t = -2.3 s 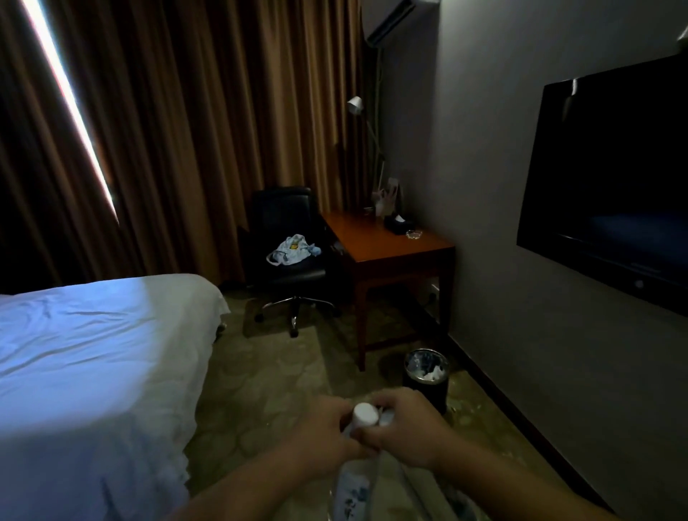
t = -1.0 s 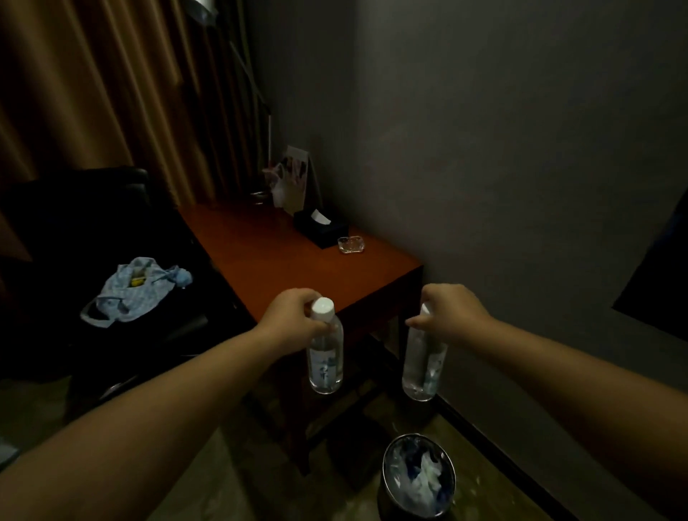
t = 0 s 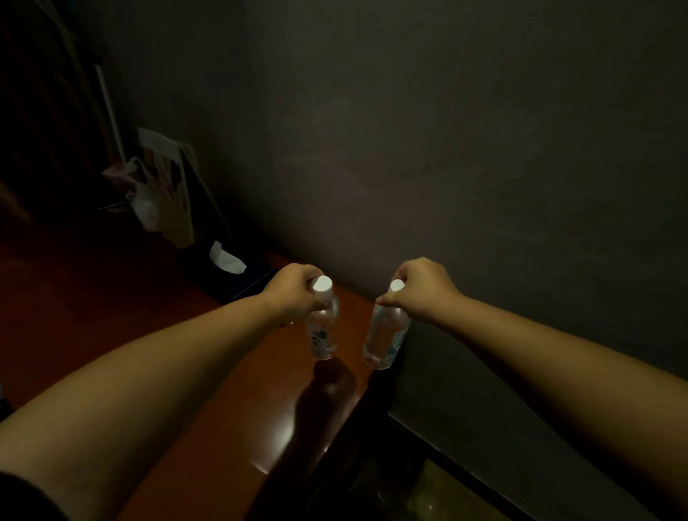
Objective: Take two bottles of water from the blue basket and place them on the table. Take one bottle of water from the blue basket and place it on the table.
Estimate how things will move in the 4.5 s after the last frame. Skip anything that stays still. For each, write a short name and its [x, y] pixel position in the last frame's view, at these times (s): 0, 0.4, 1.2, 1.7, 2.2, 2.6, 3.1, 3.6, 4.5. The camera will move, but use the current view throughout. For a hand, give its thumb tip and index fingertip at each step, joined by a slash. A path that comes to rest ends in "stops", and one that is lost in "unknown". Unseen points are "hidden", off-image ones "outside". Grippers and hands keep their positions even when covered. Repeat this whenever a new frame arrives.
clear water bottle with white cap: [321, 320] [317, 291] [315, 281] [313, 280] [313, 280] [314, 279] [317, 272] hidden hidden
clear water bottle with white cap: [386, 328] [347, 290] [328, 283] [327, 283] [330, 285] [332, 283] [344, 277] hidden hidden
left hand: [328, 304]/[327, 283] [321, 285]/[324, 271] [325, 276]/[328, 259] [324, 272]/[329, 255] [324, 273]/[327, 257] [327, 272]/[327, 242] [419, 317]/[442, 309] outside unknown
right hand: [375, 299]/[390, 288] [349, 282]/[361, 274] [338, 273]/[348, 269] [338, 271]/[348, 263] [340, 273]/[352, 260] [331, 286]/[365, 258] [419, 345]/[439, 326] outside unknown

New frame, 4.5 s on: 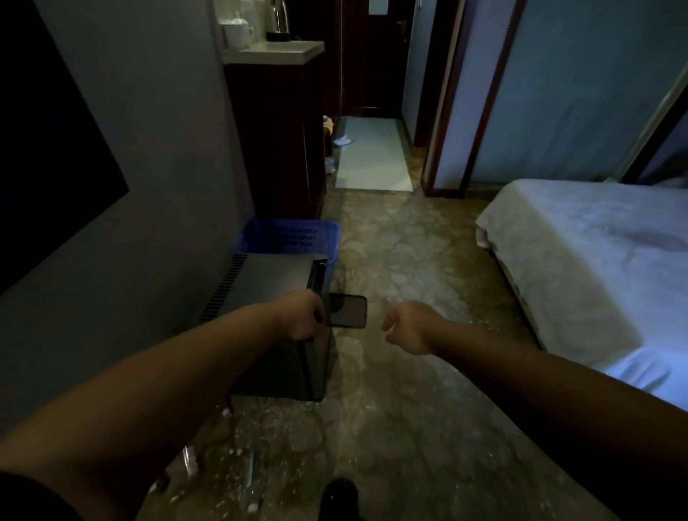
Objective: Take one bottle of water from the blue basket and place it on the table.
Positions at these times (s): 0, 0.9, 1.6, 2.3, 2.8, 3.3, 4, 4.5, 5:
left hand: [317, 326]/[321, 324] [353, 210]/[350, 209] [382, 168]/[381, 167] [342, 141]/[339, 144] [324, 143]/[317, 147] [311, 159]/[307, 164] [298, 233]/[299, 236] [292, 271]/[288, 275] [287, 268]/[287, 271]
right hand: [385, 332]/[383, 325] [378, 210]/[381, 211] [398, 167]/[398, 167] [359, 139]/[356, 139] [334, 137]/[325, 138] [322, 151]/[316, 154] [304, 222]/[303, 224] [297, 259]/[294, 262] [298, 261]/[296, 264]

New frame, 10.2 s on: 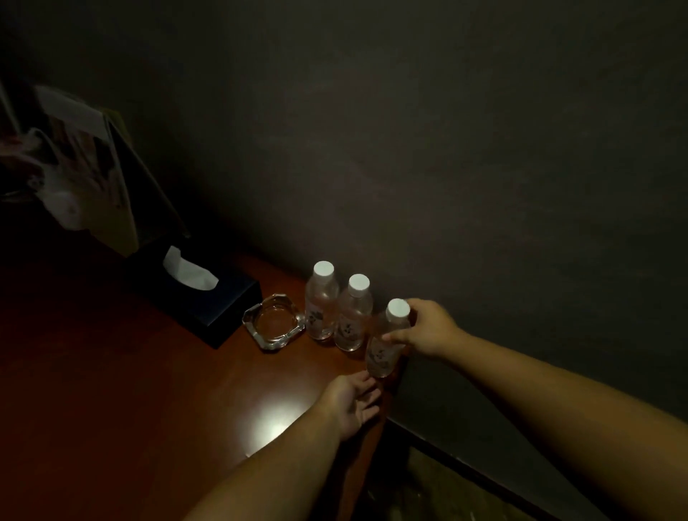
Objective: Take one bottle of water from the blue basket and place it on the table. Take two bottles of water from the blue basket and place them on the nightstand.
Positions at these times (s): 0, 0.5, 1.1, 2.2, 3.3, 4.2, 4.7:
left hand: [366, 392]/[372, 376] [365, 377]/[371, 370] [407, 393]/[412, 384] unknown
right hand: [382, 338]/[388, 310] [384, 330]/[388, 300] [426, 392]/[432, 359] unknown

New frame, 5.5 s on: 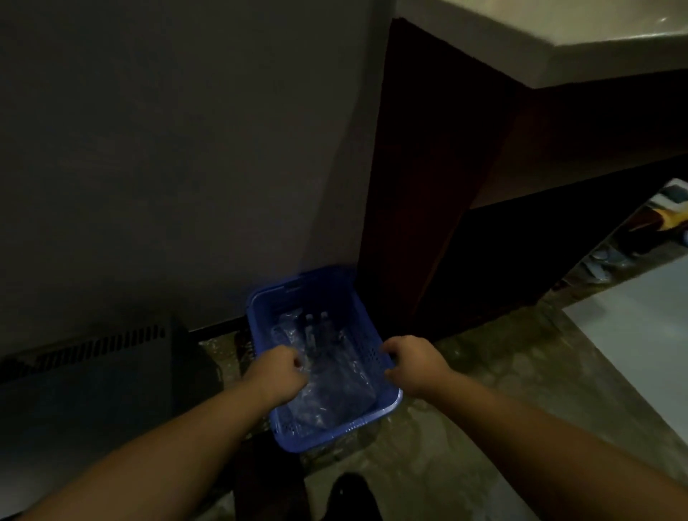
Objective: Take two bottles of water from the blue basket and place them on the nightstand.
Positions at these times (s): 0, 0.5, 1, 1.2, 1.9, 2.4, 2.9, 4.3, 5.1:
clear water bottle with white cap: [311, 334] [311, 334] [311, 334] [311, 334] [311, 334] [311, 334] [317, 347] [315, 350] [261, 206]
clear water bottle with white cap: [327, 332] [327, 332] [327, 332] [327, 332] [327, 332] [326, 331] [329, 344] [329, 345] [305, 192]
left hand: [305, 375]/[303, 375] [317, 327]/[313, 328] [327, 340]/[321, 337] [320, 354]/[314, 349] [324, 359]/[319, 352] [313, 342]/[312, 348] [329, 359]/[327, 357] [325, 365]/[324, 353] [238, 177]/[254, 199]
right hand: [383, 369]/[377, 350] [374, 324]/[369, 308] [372, 334]/[367, 327] [354, 353]/[353, 344] [330, 351]/[335, 348] [325, 345]/[328, 345] [326, 357]/[327, 348] [326, 346]/[324, 345] [287, 159]/[272, 147]

